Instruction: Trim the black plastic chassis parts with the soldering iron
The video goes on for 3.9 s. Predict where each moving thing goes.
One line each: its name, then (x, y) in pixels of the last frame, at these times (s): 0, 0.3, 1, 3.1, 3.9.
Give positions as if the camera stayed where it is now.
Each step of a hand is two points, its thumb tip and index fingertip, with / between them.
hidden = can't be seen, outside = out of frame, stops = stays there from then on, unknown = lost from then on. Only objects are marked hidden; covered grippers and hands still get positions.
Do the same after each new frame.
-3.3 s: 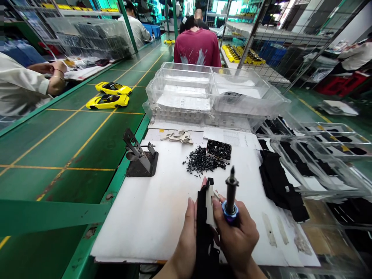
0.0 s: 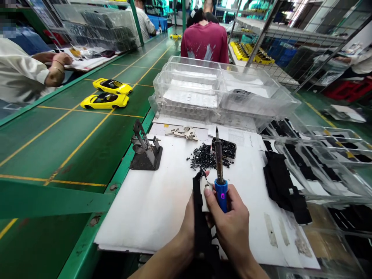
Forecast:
blue-handled soldering iron: (220, 178) (222, 187) (241, 178) (223, 179) (223, 161)
black plastic chassis: (201, 221) (204, 223) (215, 214) (198, 218) (199, 211)
small flat beige piece: (205, 194) (209, 200) hidden (207, 196) (207, 180)
right hand: (207, 191)/(212, 199) (208, 196)/(212, 203) (221, 193)/(226, 190) (208, 194)/(213, 199) (208, 175)/(216, 183)

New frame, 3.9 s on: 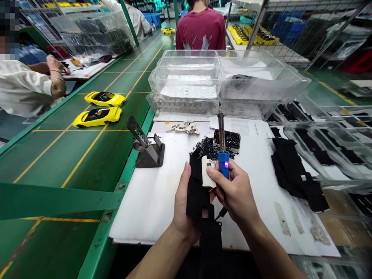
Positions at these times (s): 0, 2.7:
blue-handled soldering iron: (223, 151) (249, 184)
black plastic chassis: (201, 203) (215, 212)
left hand: (191, 163)/(212, 160) (218, 191)/(228, 191)
right hand: (208, 167)/(217, 174) (233, 193)/(223, 197)

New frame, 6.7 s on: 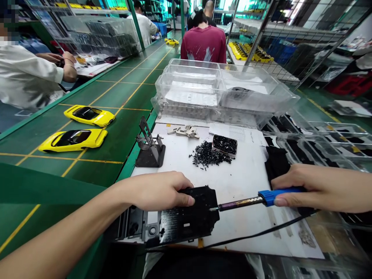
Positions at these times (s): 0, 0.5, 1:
black plastic chassis: (171, 219) (176, 220) (165, 213)
left hand: (194, 201)/(187, 208) (196, 205)/(188, 209) (191, 192)/(179, 198)

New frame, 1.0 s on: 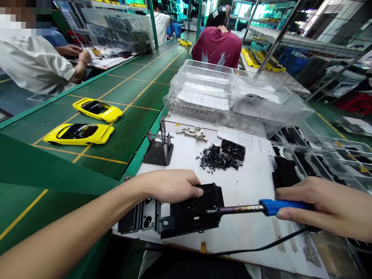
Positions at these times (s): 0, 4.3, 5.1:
blue-handled soldering iron: (262, 208) (212, 197) (211, 159)
black plastic chassis: (177, 212) (187, 204) (180, 203)
left hand: (204, 194)/(191, 199) (180, 190)/(194, 185) (175, 188)/(193, 179)
right hand: (277, 213)/(295, 224) (202, 215)/(196, 203) (204, 170)/(206, 177)

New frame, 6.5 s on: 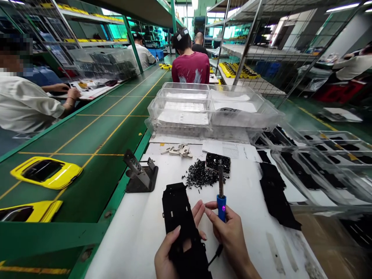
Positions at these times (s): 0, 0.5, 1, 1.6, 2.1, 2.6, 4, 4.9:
blue-handled soldering iron: (221, 195) (223, 192) (224, 195) (229, 209) (231, 211) (227, 209) (232, 199) (221, 187)
black plastic chassis: (183, 231) (182, 230) (189, 234) (201, 244) (202, 245) (202, 241) (203, 240) (182, 245)
left hand: (180, 223)/(197, 208) (179, 222)/(198, 206) (186, 220)/(204, 209) (206, 245)/(210, 219) (207, 247)/(209, 218) unknown
right hand: (207, 208)/(205, 208) (207, 207)/(210, 210) (210, 208)/(212, 213) (212, 208)/(210, 210) (214, 208)/(212, 211) (214, 207)/(212, 210) (211, 204)/(222, 203) (202, 201)/(202, 199)

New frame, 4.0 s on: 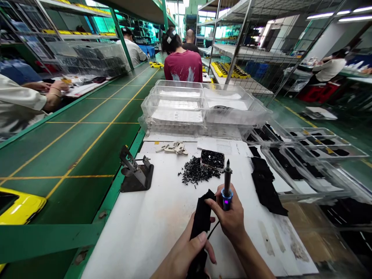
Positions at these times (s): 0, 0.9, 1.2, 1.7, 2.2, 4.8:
blue-handled soldering iron: (227, 191) (216, 180) (219, 177) (256, 203) (253, 218) (248, 207)
black plastic chassis: (201, 231) (181, 237) (189, 230) (188, 232) (184, 218) (181, 242)
left hand: (203, 227)/(208, 216) (186, 213)/(199, 218) (188, 206)/(192, 198) (193, 212)/(192, 212) (188, 220)/(192, 209) (188, 225)/(189, 224)
right hand: (208, 197)/(217, 196) (199, 194)/(198, 193) (206, 187)/(203, 181) (239, 211)/(233, 208) (266, 231)/(257, 223) (256, 211)/(252, 200)

